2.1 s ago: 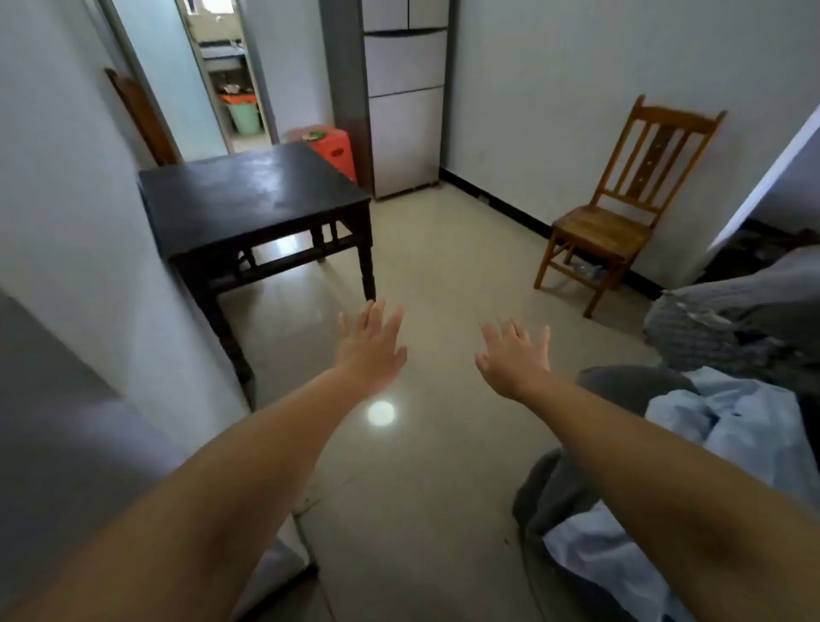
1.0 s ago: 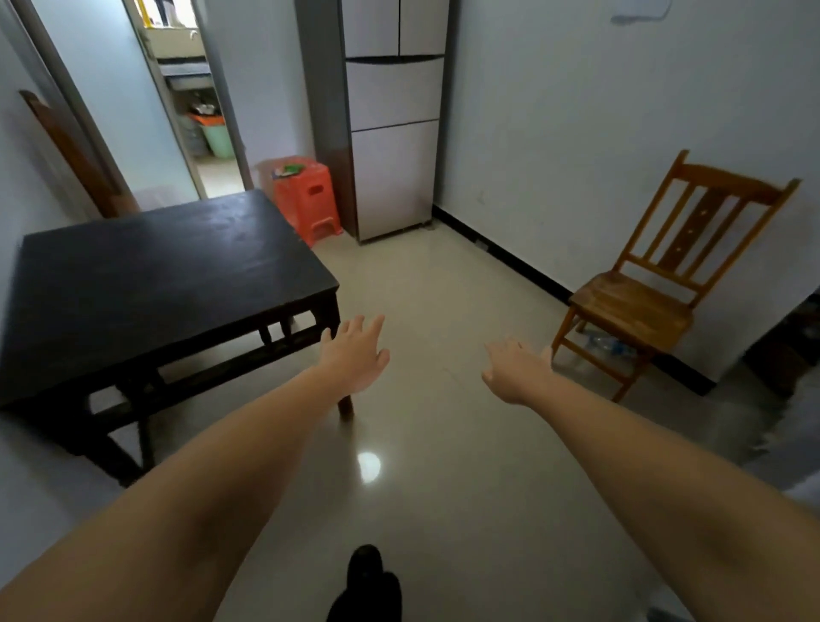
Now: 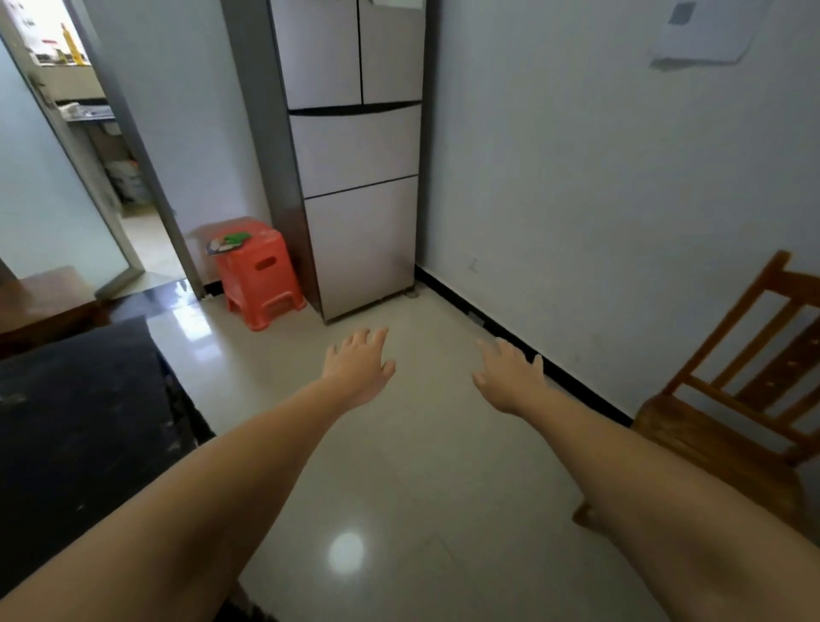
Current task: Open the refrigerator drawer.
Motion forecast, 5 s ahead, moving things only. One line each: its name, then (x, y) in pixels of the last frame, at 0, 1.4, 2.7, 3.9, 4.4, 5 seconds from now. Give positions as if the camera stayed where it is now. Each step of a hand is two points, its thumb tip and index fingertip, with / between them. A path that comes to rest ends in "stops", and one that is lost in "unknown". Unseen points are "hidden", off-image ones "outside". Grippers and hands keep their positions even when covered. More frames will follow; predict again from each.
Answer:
refrigerator middle door: (359, 150) (359, 150) (366, 164) (427, 188) (457, 189) (465, 190)
left hand: (391, 360)/(383, 325) (355, 165)/(345, 158) (303, 133)/(294, 139) (404, 129)/(410, 118) (464, 135)/(472, 118) (478, 132)/(491, 115)
right hand: (476, 369)/(482, 341) (390, 165)/(391, 156) (325, 131)/(326, 121) (431, 117)/(432, 128) (482, 131)/(487, 121) (507, 131)/(511, 119)

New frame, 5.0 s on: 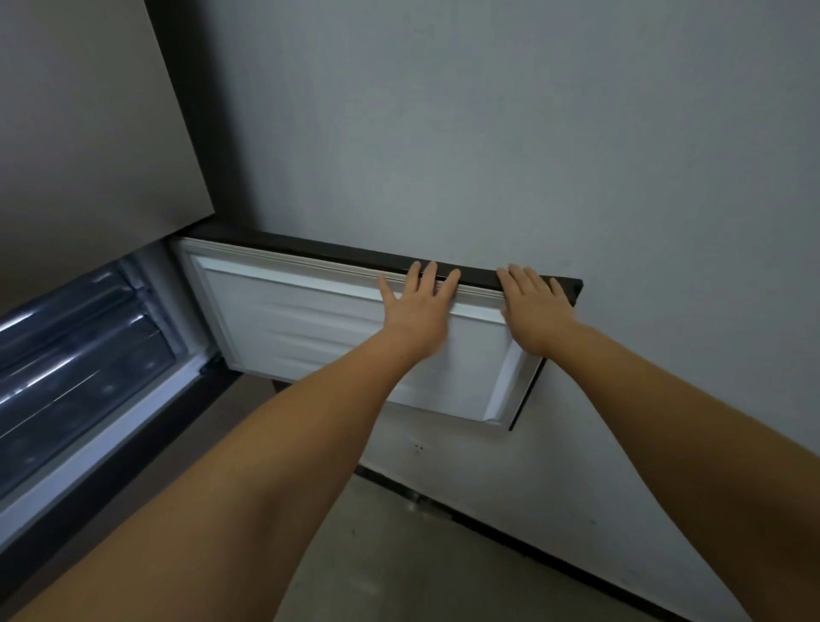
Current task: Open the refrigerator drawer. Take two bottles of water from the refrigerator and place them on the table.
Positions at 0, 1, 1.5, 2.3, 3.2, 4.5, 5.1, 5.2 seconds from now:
refrigerator middle door: (365, 331) (339, 297) stops
clear plastic refrigerator drawer: (77, 385) (77, 385) (26, 419) (48, 428) (125, 478) (109, 490) stops
red-label water bottle: hidden hidden hidden hidden (106, 465) (121, 446) stops
blue-label water bottle: hidden hidden hidden (75, 347) (75, 347) (181, 405) stops
left hand: (431, 315)/(453, 263) (102, 488)/(116, 488) outside outside (76, 575)/(73, 557) (137, 467)/(94, 454) (146, 478)/(89, 443) (146, 472)/(81, 437)
right hand: (509, 303)/(502, 264) (233, 396)/(223, 415) (96, 362)/(89, 362) (117, 372)/(98, 365) (217, 435)/(200, 430) (151, 381)/(184, 387) (155, 397)/(214, 368) (151, 390)/(206, 372)

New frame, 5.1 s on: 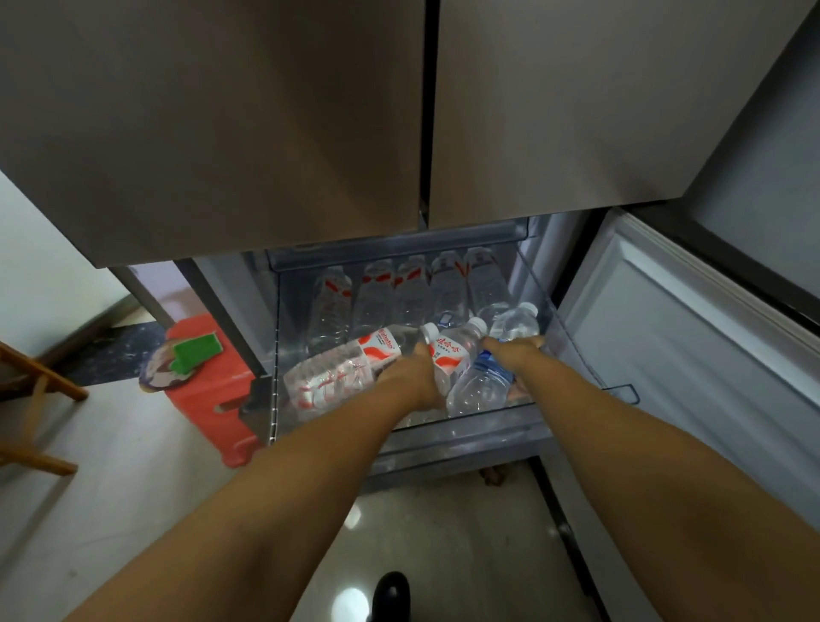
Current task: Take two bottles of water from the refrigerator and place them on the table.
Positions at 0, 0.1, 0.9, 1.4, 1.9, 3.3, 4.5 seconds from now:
red-label water bottle: (442, 360) (442, 358) (474, 374) (582, 460) outside hidden hidden
blue-label water bottle: (491, 363) (495, 360) (567, 365) (679, 461) outside hidden hidden
left hand: (441, 404)/(424, 342) (444, 402)/(423, 334) (515, 390)/(458, 348) (621, 485)/(579, 423) outside unknown
right hand: (482, 341)/(535, 344) (484, 334)/(526, 344) (558, 336)/(555, 349) (650, 447)/(670, 415) outside unknown

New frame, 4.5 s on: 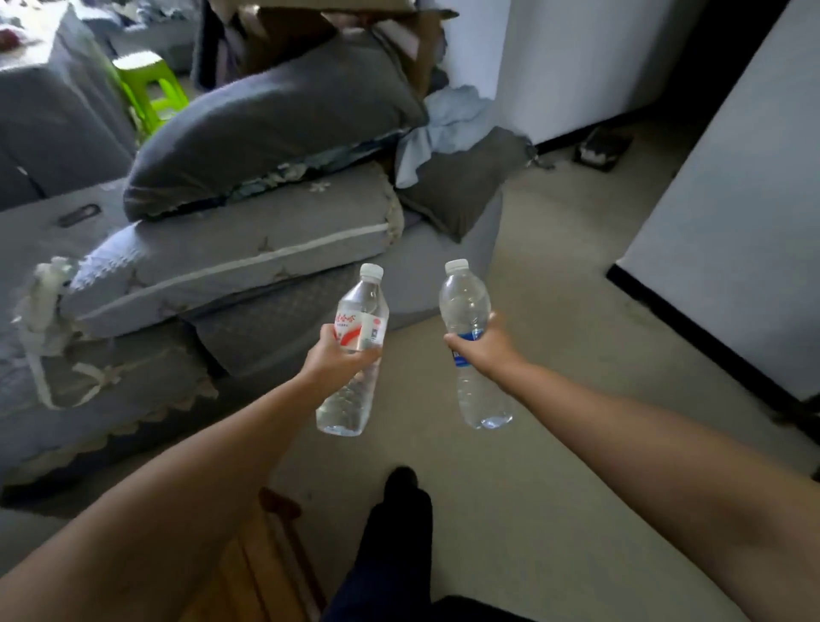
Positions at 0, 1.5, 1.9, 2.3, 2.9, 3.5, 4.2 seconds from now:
red-label water bottle: (354, 351) outside outside outside outside outside outside
blue-label water bottle: (473, 346) outside outside outside outside outside outside
left hand: (380, 346)/(348, 334) outside outside outside outside outside outside
right hand: (446, 338)/(465, 320) outside outside outside outside outside outside

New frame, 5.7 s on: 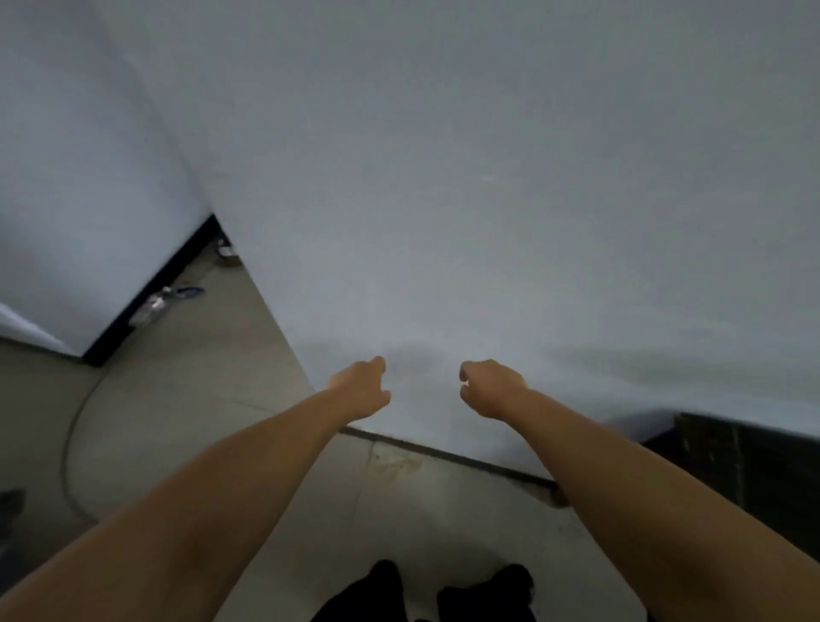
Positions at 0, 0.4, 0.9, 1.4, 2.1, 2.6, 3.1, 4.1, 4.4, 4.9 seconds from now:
left hand: (389, 388)/(379, 366) (201, 451)/(181, 434) outside unknown
right hand: (468, 379)/(466, 375) (294, 385)/(287, 372) outside outside unknown

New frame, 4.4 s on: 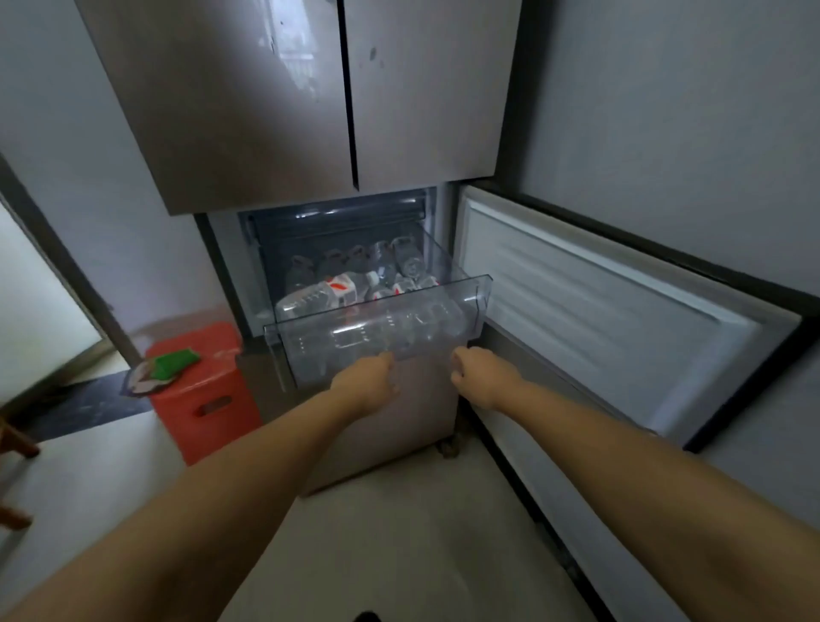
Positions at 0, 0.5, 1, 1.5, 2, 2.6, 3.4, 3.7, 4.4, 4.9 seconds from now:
red-label water bottle: (327, 296) (327, 296) (328, 299) (332, 302) (351, 298) (348, 296) (396, 231) (472, 289) outside outside
red-label water bottle: (409, 259) (409, 259) (409, 259) (409, 264) (422, 273) (427, 281) (470, 245) (536, 324) outside hidden
left hand: (397, 385)/(391, 366) (375, 287)/(374, 283) (354, 301)/(340, 279) (356, 303)/(343, 283) (376, 300)/(355, 282) (369, 301)/(355, 284) (425, 232)/(427, 224) (503, 294)/(502, 289) outside outside
right hand: (454, 371)/(457, 369) (423, 245)/(421, 253) (397, 258)/(409, 252) (405, 271)/(411, 251) (414, 289)/(427, 266) (401, 268)/(424, 263) (458, 219)/(458, 231) (514, 291)/(522, 299) outside unknown

